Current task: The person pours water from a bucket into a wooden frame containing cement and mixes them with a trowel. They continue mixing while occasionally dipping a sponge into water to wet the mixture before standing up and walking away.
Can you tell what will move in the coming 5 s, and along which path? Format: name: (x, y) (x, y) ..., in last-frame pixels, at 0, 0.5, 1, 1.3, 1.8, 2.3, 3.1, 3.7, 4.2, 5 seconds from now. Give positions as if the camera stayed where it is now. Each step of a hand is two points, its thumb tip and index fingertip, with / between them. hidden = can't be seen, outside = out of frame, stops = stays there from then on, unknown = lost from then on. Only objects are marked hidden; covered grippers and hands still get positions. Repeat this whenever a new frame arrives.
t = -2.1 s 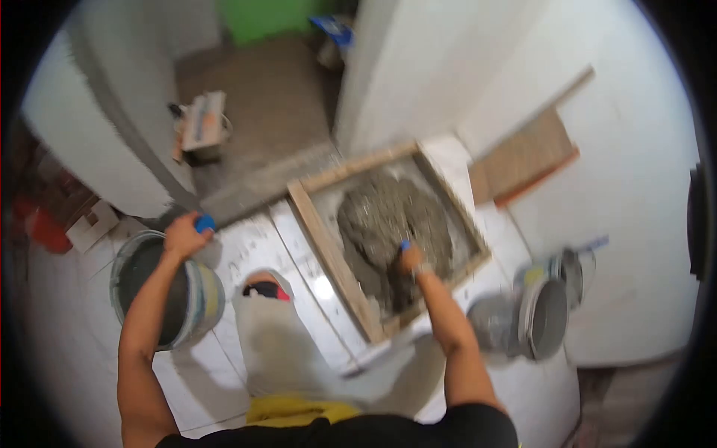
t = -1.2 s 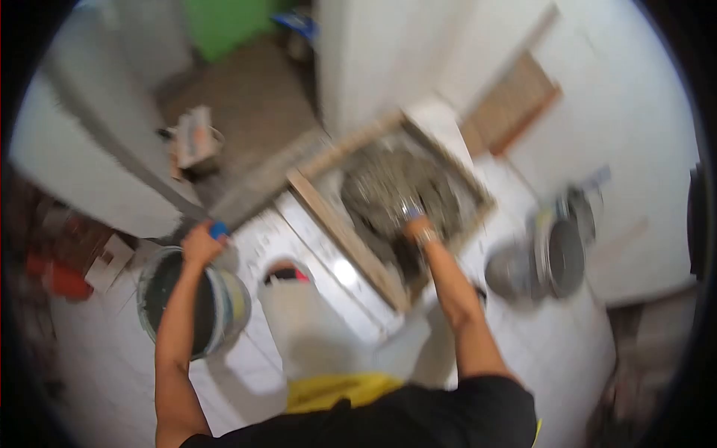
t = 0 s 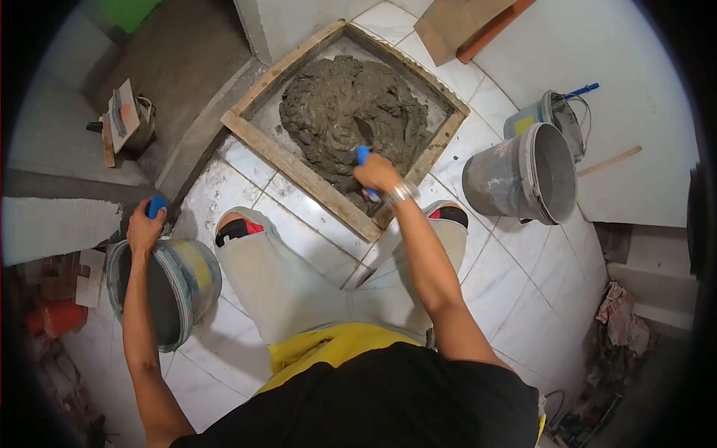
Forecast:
blue-handled trowel: (363, 153) (362, 160) (352, 83) (392, 105) (359, 102) (343, 112) (406, 119) (392, 96) (381, 138) (394, 120)
right hand: (358, 174)/(367, 179) (356, 171)/(365, 173) (360, 102)/(363, 91) (410, 112)/(409, 102) (377, 112)/(377, 100) (361, 120)/(359, 107) (422, 136)/(421, 131) (401, 113)/(407, 108) (391, 150)/(395, 148) (399, 140)/(404, 137)

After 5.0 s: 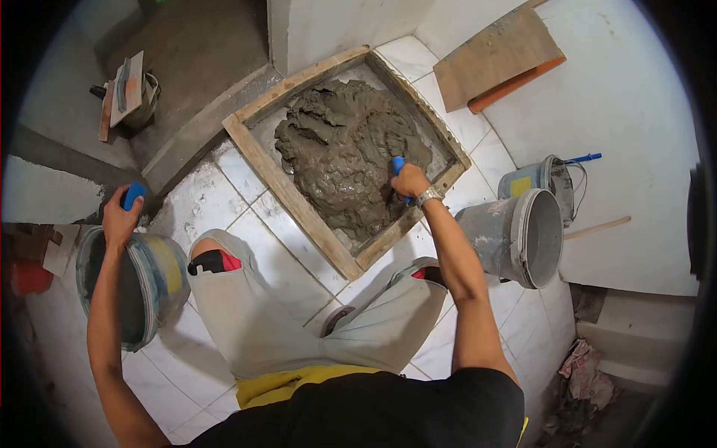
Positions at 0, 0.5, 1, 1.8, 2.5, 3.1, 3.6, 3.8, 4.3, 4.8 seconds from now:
blue-handled trowel: (398, 164) (422, 131) (366, 161) (307, 170) (365, 171) (330, 175) (357, 172) (359, 153) (388, 133) (413, 151)
blue sponge: (133, 196) (131, 196) (129, 193) (154, 186) (186, 178) (240, 120) (106, 272) (130, 282) stops
left hand: (138, 198)/(128, 186) (136, 197)/(126, 186) (136, 196)/(125, 184) (142, 268)/(136, 248) (192, 151)/(198, 155) (253, 123)/(241, 102) (103, 261)/(88, 249) (130, 280)/(118, 264) (132, 274)/(125, 265) (133, 274)/(125, 265)
right hand: (398, 185)/(403, 183) (422, 141)/(428, 139) (376, 170)/(381, 165) (310, 186)/(318, 184) (359, 183)/(367, 184) (330, 193)/(340, 193) (350, 176)/(364, 182) (350, 164)/(365, 170) (381, 154)/(391, 155) (403, 169)/(412, 170)

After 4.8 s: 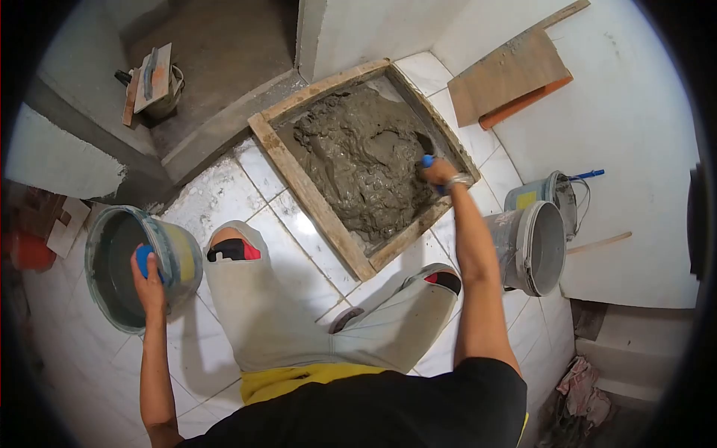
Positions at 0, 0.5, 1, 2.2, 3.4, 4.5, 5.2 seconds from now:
blue-handled trowel: (428, 160) (408, 152) (293, 138) (353, 160) (306, 134) (322, 162) (375, 166)
right hand: (418, 177)/(427, 178) (401, 167)/(412, 169) (298, 123)/(293, 130) (348, 159)/(347, 170) (307, 130)/(299, 140) (317, 166)/(330, 181) (374, 156)/(370, 172)

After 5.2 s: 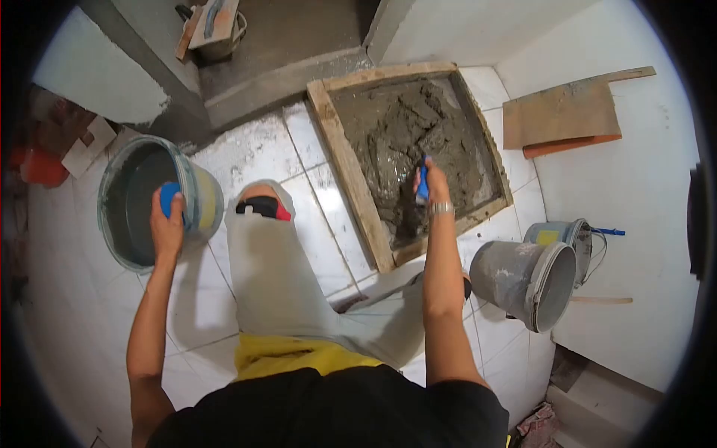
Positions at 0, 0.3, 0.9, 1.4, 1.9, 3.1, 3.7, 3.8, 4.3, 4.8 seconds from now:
blue-handled trowel: (425, 165) (438, 180) (429, 191) (400, 191) (397, 196) (460, 185) (384, 172) (378, 157) (416, 168) (429, 183)
right hand: (427, 155)/(418, 169) (442, 172)/(433, 183) (428, 190)/(419, 203) (401, 196)/(400, 208) (394, 201)/(405, 202) (456, 186)/(447, 199) (382, 176)/(395, 180) (376, 161)/(389, 166) (413, 163)/(407, 182) (431, 179)/(425, 194)

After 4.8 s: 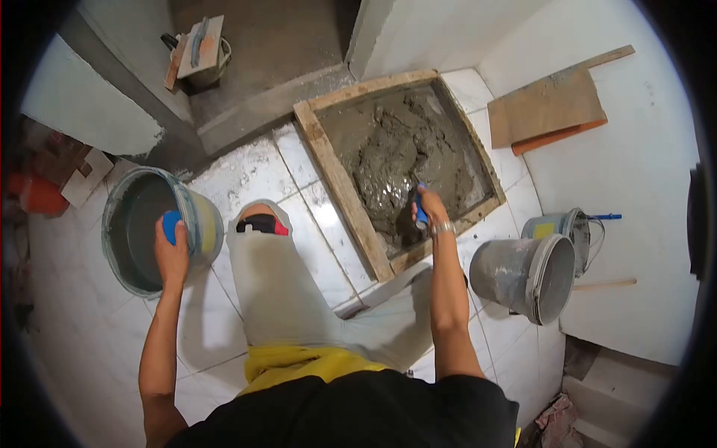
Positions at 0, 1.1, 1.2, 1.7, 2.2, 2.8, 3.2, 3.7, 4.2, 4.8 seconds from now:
blue-handled trowel: (419, 192) (351, 146) (360, 139) (375, 159) (391, 130) (392, 210) (408, 229) (391, 161) (413, 191) (384, 194)
right hand: (420, 187)/(416, 202) (345, 151)/(349, 157) (351, 142)/(354, 148) (364, 161)/(363, 168) (386, 128)/(383, 132) (401, 216)/(401, 226) (409, 236)/(422, 233) (390, 168)/(394, 180) (415, 189)/(410, 203) (388, 201)/(398, 207)

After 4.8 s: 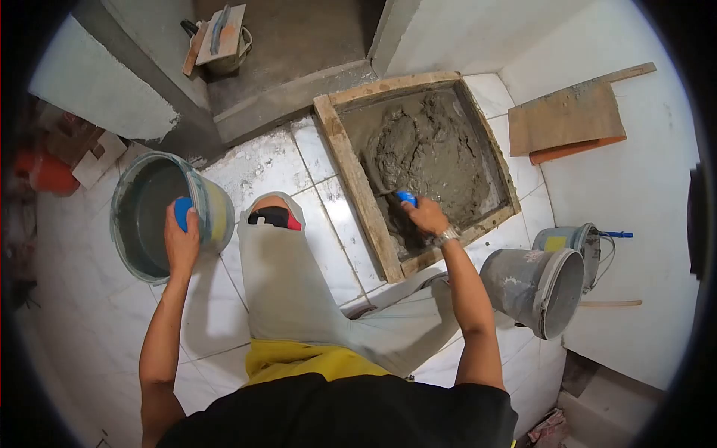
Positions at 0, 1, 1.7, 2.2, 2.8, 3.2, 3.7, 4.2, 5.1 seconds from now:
blue-handled trowel: (401, 195) (417, 243) (442, 206) (471, 203) (457, 237) (448, 231) (453, 224) (461, 229) (428, 186)
right hand: (405, 202)/(414, 209) (421, 247)/(427, 260) (447, 213)/(460, 210) (457, 214)/(455, 225) (471, 237)/(474, 233) (460, 238)/(468, 230) (464, 229)/(463, 214) (469, 233)/(474, 221) (422, 189)/(421, 200)

